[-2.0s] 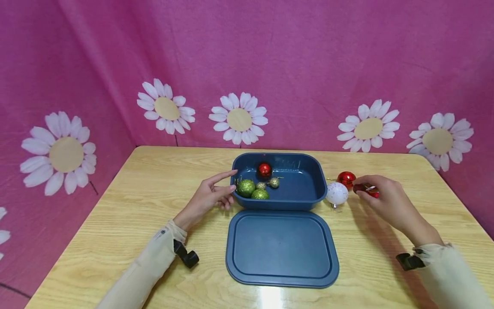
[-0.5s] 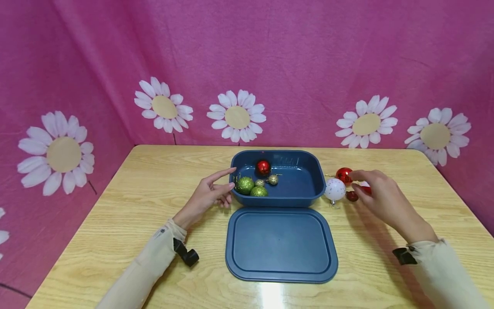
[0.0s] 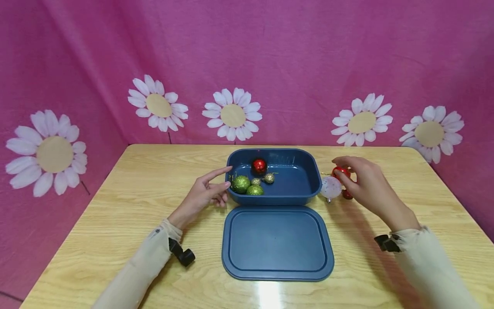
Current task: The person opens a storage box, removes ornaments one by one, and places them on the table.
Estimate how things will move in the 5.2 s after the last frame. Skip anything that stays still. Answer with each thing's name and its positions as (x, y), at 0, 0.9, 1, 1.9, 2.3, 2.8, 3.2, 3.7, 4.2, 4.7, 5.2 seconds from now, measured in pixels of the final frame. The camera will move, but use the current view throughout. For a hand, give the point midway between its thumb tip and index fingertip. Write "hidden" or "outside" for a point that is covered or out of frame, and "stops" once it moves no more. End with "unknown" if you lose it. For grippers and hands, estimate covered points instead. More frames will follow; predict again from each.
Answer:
small gold ball ornament: (269, 179) (269, 179) (269, 179) (268, 180) (268, 186) (267, 185) (268, 178) (274, 172) (298, 174) (332, 176) (350, 177)
right hand: (333, 167) (296, 164) (292, 164) (267, 179) (269, 182) (267, 182) (267, 178) (275, 172) (298, 176) (331, 176) (348, 177)

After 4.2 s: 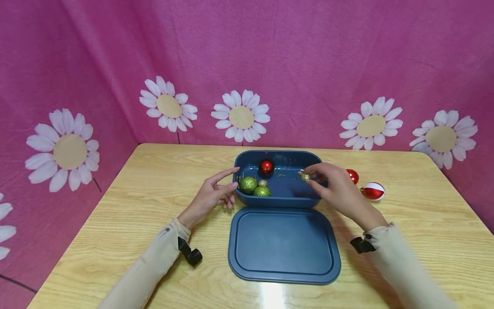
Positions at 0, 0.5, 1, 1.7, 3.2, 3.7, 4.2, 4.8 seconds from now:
small gold ball ornament: (306, 177) (340, 180) (358, 180) (354, 191) hidden hidden hidden (351, 191)
right hand: (305, 178) (339, 179) (356, 181) (351, 190) (342, 181) (311, 173) (283, 168) (262, 170)

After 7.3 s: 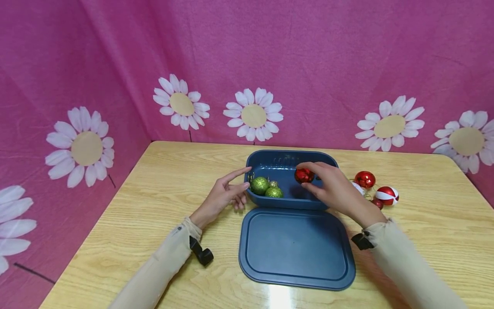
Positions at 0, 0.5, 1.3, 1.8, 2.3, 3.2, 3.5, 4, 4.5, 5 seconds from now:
shiny red ball ornament: (304, 175) (323, 175) (376, 170) (388, 172) (387, 180) (384, 184) stops
right hand: (300, 176) (319, 176) (368, 172) (380, 170) (381, 176) (384, 176) (385, 175) (371, 171) (347, 170) (326, 166)

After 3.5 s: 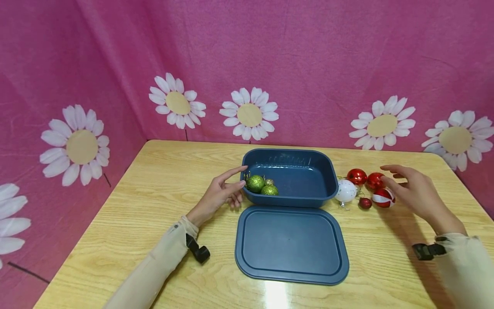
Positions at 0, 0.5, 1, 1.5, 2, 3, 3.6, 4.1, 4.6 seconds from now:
green glitter ball ornament: (269, 191) (269, 191) (269, 191) (269, 191) (269, 191) (269, 191) (269, 190) (273, 187) (276, 178)
right hand: (378, 172) (364, 169) (341, 168) (320, 164) (306, 166) (270, 184) (272, 186) (274, 177) (279, 170)

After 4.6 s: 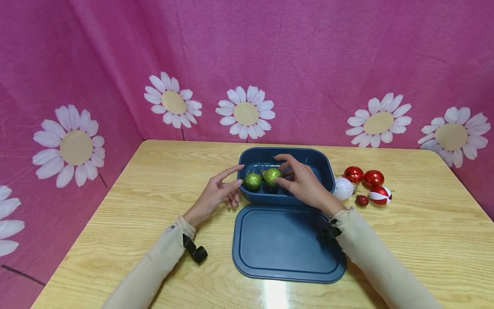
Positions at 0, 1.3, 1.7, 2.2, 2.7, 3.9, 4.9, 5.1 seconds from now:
green glitter ball ornament: (272, 177) (297, 174) (317, 172) (345, 168) (369, 165) (370, 182) (367, 188) (365, 187)
right hand: (276, 169) (298, 172) (318, 172) (345, 168) (367, 164) (369, 178) (366, 179) (364, 178)

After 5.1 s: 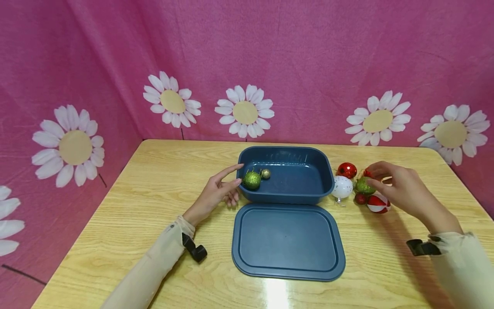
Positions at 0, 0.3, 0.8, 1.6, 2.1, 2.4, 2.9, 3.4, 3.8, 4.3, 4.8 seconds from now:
green glitter ball ornament: (252, 180) (252, 180) (252, 180) (252, 180) (252, 180) (252, 180) (252, 182) (253, 183) (253, 182) (256, 180) (265, 179)
right hand: (363, 176) (357, 175) (338, 172) (299, 171) (274, 167) (262, 166) (252, 180) (253, 180) (254, 180) (257, 177) (266, 177)

